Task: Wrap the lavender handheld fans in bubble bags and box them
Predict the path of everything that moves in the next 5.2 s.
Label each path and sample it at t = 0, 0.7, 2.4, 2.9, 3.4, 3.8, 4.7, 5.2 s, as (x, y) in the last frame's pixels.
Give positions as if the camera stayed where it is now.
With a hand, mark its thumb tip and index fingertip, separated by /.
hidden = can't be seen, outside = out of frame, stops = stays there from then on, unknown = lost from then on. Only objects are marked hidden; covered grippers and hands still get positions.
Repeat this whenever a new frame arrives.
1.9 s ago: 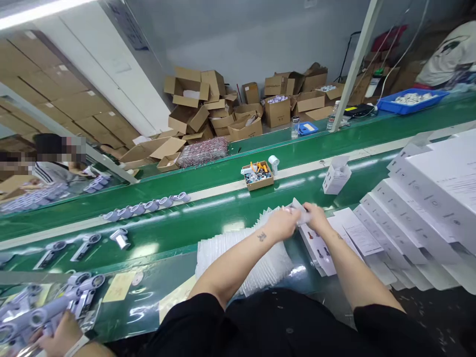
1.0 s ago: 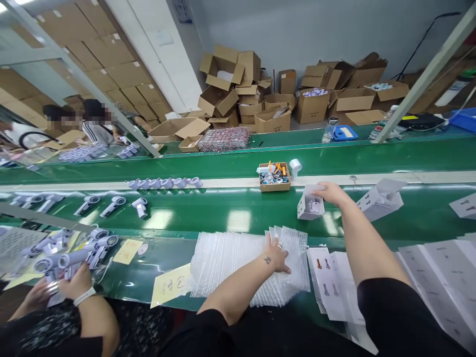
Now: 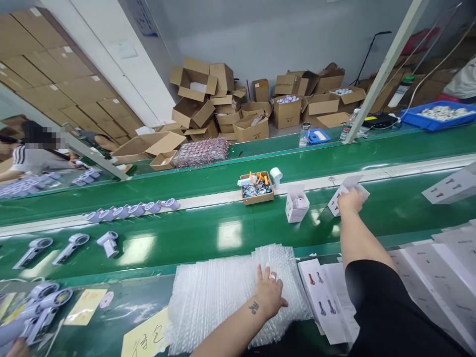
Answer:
white product box: (347, 197) (415, 285) stops
clear bubble bag: (285, 280) (285, 280) hidden outside outside outside outside outside
left hand: (292, 300)/(280, 283) (236, 352)/(237, 312) unknown
right hand: (344, 192)/(346, 190) (263, 291)/(278, 268) unknown

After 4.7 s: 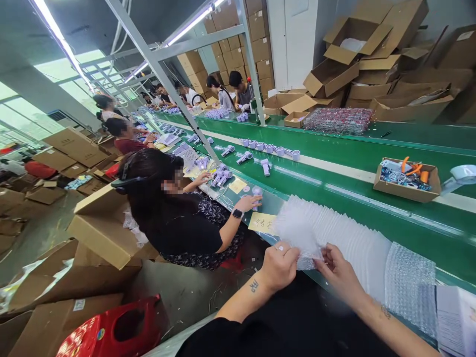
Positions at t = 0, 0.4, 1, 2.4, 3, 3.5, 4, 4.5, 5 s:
white product box: (455, 315) (455, 315) (455, 315) (455, 315) (455, 315) (455, 315) (455, 315) (455, 315) outside
lavender handheld fan: hidden (278, 204) (281, 200) (428, 302) (449, 329) (459, 346) outside outside (455, 311)
clear bubble bag: (299, 238) (264, 235) (251, 232) (386, 213) (441, 255) (439, 265) (462, 322) outside (438, 305)
left hand: (295, 256)/(300, 254) (254, 240)/(259, 242) (246, 244)/(250, 248) (381, 255)/(392, 257) (386, 265)/(405, 267) (411, 304)/(424, 307) (447, 356)/outside outside (427, 274)/(414, 271)
right hand: (316, 257)/(318, 247) (288, 224)/(287, 226) (268, 210)/(275, 202) (424, 294)/(423, 276) (441, 319)/(437, 307) (453, 323)/(456, 325) outside outside outside

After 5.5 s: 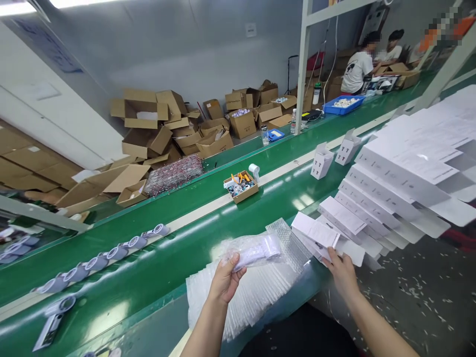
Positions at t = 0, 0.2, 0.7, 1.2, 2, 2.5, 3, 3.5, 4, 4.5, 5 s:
white product box: (318, 236) (326, 241) (280, 195) (284, 194) (285, 185) (287, 176) (293, 178) stops
lavender handheld fan: (254, 253) (253, 244) (269, 182) (282, 181) (286, 184) hidden hidden hidden hidden hidden hidden
clear bubble bag: (251, 252) (250, 243) (267, 182) (280, 181) (286, 184) hidden hidden hidden hidden hidden hidden
clear bubble bag: (288, 244) (288, 244) (288, 244) (288, 244) (288, 244) (289, 237) (284, 238) (277, 250) (234, 256) (242, 276) (244, 277)
left hand: (239, 255)/(236, 252) (236, 246)/(233, 243) (259, 185)/(255, 184) (270, 178)/(266, 181) (292, 196)/(292, 187) (302, 256)/(293, 243) (292, 250)/(287, 255) (284, 272)/(280, 278) (233, 281)/(231, 285) (253, 294)/(254, 294) (253, 303)/(252, 308)
right hand: (330, 248)/(334, 246) (340, 257)/(344, 256) (282, 195)/(278, 184) (286, 193)/(284, 183) (290, 191)/(289, 182) (292, 175)/(290, 169) (302, 227)/(303, 226) (288, 264)/(285, 248) (276, 274)/(278, 254) (283, 260)/(283, 251) (265, 296)/(261, 284)

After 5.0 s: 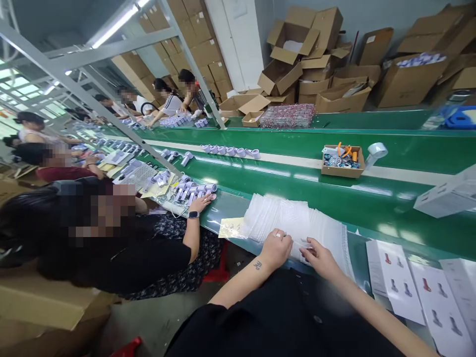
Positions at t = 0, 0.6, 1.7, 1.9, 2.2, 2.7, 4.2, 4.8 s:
white product box: (395, 280) (395, 280) (395, 280) (395, 280) (395, 280) (389, 267) (378, 257) (378, 257)
clear bubble bag: hidden hidden hidden (344, 252) (344, 252) (344, 252) (335, 244) (336, 242)
left hand: (291, 243)/(288, 244) (288, 250)/(291, 245) (291, 243)/(292, 239) (292, 245)/(292, 243) (304, 245)/(305, 243) (307, 248)/(307, 246) (320, 251)/(327, 256) (315, 249)/(313, 253)
right hand: (302, 248)/(303, 240) (280, 250)/(278, 241) (320, 263)/(319, 255) (380, 280)/(394, 273) (380, 287)/(395, 282) (386, 280)/(398, 278) unknown

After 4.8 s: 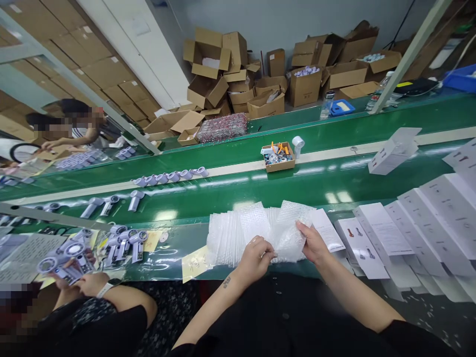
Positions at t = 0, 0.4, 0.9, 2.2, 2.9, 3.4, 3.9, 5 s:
clear bubble bag: (290, 233) (283, 239) (270, 234) (256, 243) (261, 244) (265, 235) (239, 242) (234, 230)
left hand: (272, 251)/(272, 256) (262, 266)/(266, 266) (239, 276)/(242, 276) (219, 279)/(222, 277) (230, 266)/(234, 263) (229, 252)/(234, 249) (211, 244)/(211, 243) (219, 235)/(219, 236)
right hand: (297, 222)/(296, 218) (294, 218)/(297, 218) (283, 220)/(283, 219) (269, 236)/(273, 235) (274, 231)/(278, 229) (295, 223)/(294, 224) (279, 235)/(285, 229) (281, 229)/(290, 224)

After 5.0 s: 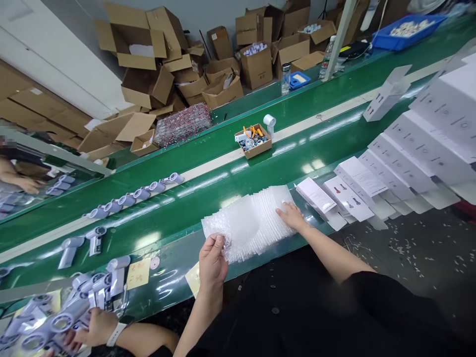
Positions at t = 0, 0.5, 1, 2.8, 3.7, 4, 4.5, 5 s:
white product box: (316, 197) (316, 197) (316, 197) (316, 197) (316, 197) (315, 203) (356, 171) (400, 162)
white product box: (348, 198) (348, 198) (348, 198) (344, 197) (432, 185) (474, 184) stops
clear bubble bag: (234, 226) (227, 233) (244, 227) (254, 234) (275, 227) (279, 231) (273, 225) (275, 223)
left hand: (222, 237)/(221, 238) (223, 239)/(222, 236) (235, 243)/(234, 244) (243, 253)/(244, 252) (271, 244)/(272, 243) (276, 247)/(278, 246) (271, 247)/(272, 245) (274, 242)/(277, 240)
right hand: (278, 209)/(284, 202) (295, 217)/(297, 209) (333, 230)/(334, 229) (338, 208)/(345, 211) (376, 203)/(384, 198) (316, 222)/(323, 212) (368, 206)/(362, 204) (393, 197)/(396, 192)

